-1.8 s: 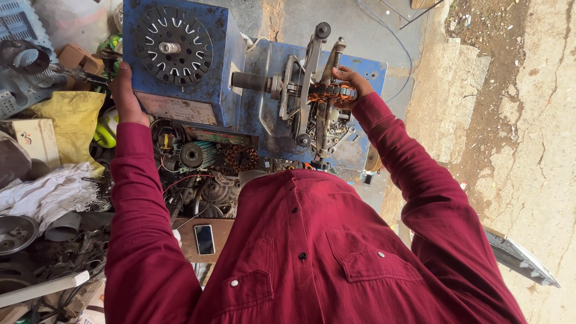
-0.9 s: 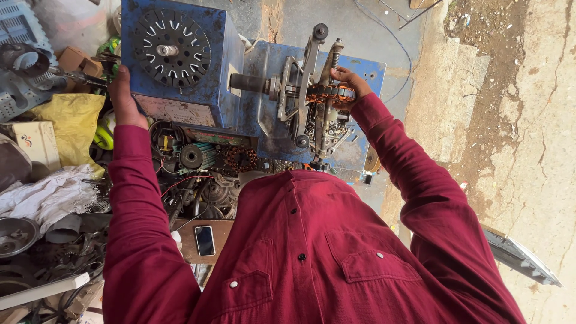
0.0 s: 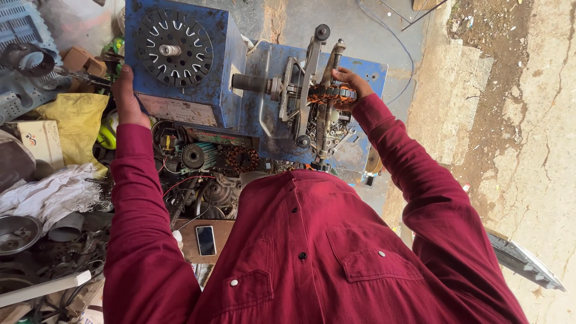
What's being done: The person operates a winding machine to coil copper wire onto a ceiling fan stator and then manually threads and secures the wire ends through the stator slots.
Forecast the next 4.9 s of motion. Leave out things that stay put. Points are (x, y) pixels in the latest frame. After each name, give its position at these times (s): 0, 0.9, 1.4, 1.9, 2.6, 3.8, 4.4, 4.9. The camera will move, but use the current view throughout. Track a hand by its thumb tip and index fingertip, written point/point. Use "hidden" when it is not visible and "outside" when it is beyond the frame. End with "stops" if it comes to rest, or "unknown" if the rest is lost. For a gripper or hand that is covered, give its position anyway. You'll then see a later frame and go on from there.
copper-wound fan stator: (332, 94) (333, 94) (332, 95) (332, 97) (331, 97) (331, 116) (336, 106) (338, 110)
left hand: (125, 68)/(136, 61) (125, 68)/(136, 59) (126, 63)/(138, 56) (126, 69)/(136, 61) (125, 69)/(132, 64) (131, 80)/(138, 76) (142, 83)/(148, 81) (136, 86)/(134, 84)
right hand: (335, 70)/(336, 68) (335, 71)/(336, 69) (335, 72)/(337, 69) (335, 72)/(338, 69) (336, 72)/(332, 70) (336, 89)/(337, 85) (340, 84)/(342, 83) (339, 107)/(357, 100)

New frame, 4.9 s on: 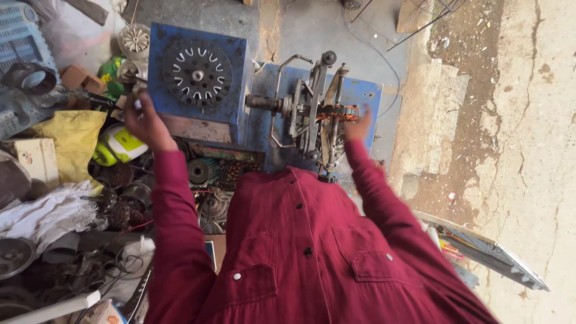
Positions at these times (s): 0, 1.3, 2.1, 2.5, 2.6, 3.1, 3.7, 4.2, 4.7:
copper-wound fan stator: (337, 112) (335, 101) (339, 96) (342, 98) (345, 97) (353, 100) stops
left hand: (141, 93)/(138, 91) (320, 115)/(316, 110) (331, 87)/(325, 87) (332, 88)/(325, 90) (332, 103)/(326, 106) (331, 130)/(325, 132) (347, 96)/(342, 92) (343, 87)/(337, 82) (345, 85)/(338, 81)
right hand: (339, 110)/(356, 102) (335, 111)/(348, 96) (336, 109)/(344, 93) (336, 110)/(341, 98) (337, 110)/(341, 100) (341, 123)/(338, 112) (343, 119)/(342, 118) stops

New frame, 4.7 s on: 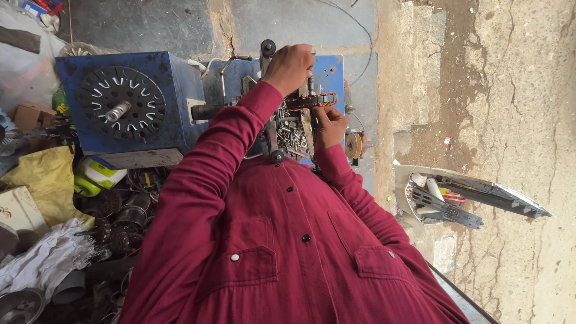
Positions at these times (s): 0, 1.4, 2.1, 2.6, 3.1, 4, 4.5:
thin copper wire end: hidden (311, 39) (316, 50) (319, 72) (320, 80) (318, 73) (321, 74)
left hand: (310, 72)/(302, 70) (298, 46)/(305, 27) (303, 44)/(303, 47) (323, 86)/(319, 89) (320, 82)/(316, 83) (323, 82)/(322, 82) (324, 87)/(323, 87)
right hand: (317, 109)/(316, 110) (316, 42)/(325, 49) (327, 43)/(324, 54) (321, 49)/(317, 50) (341, 58)/(334, 38) (337, 59)/(326, 40) (334, 59)/(322, 54)

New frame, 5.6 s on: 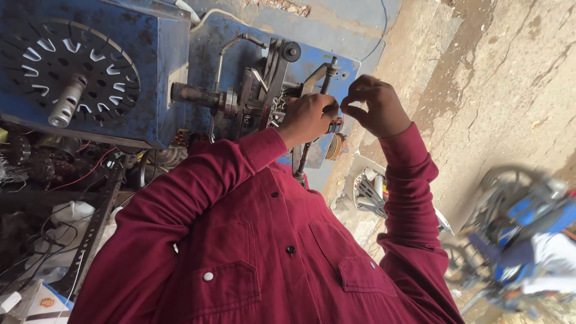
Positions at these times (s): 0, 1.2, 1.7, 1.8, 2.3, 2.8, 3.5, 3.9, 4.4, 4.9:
thin copper wire end: (340, 105) (336, 103) (338, 102) (336, 104) (324, 112) (322, 114) (323, 119) (328, 122) (331, 113) (328, 111)
left hand: (336, 112)/(335, 112) (337, 93)/(338, 84) (339, 97)/(330, 95) (335, 100)/(329, 97) (312, 130)/(310, 125) (315, 132)/(312, 130) (319, 137)/(317, 133) (321, 140)/(322, 130) (322, 124)/(320, 108) (322, 117)/(319, 101)
right hand: (345, 111)/(343, 105) (335, 107)/(334, 102) (338, 107)/(337, 107) (338, 106)/(338, 105) (340, 110)/(334, 105) (339, 110)/(330, 108) (335, 117)/(330, 118) (339, 119)/(335, 123) (339, 118)/(333, 117) (336, 114)/(331, 113)

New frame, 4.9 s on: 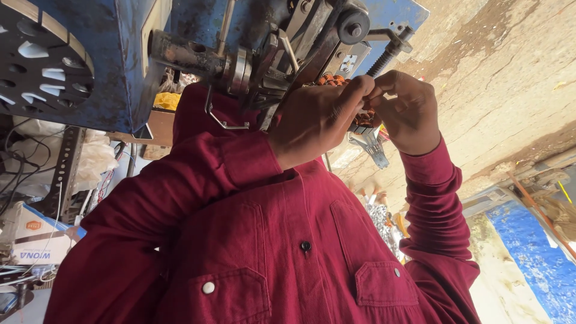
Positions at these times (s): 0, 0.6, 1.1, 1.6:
thin copper wire end: (369, 95) (354, 106) stops
left hand: (361, 105)/(366, 85) (332, 119)/(345, 110) (341, 125)/(349, 112) (340, 126)/(347, 114)
right hand: (373, 96)/(369, 95) (373, 99)/(365, 100) (364, 103)/(355, 102) (361, 102)/(353, 101)

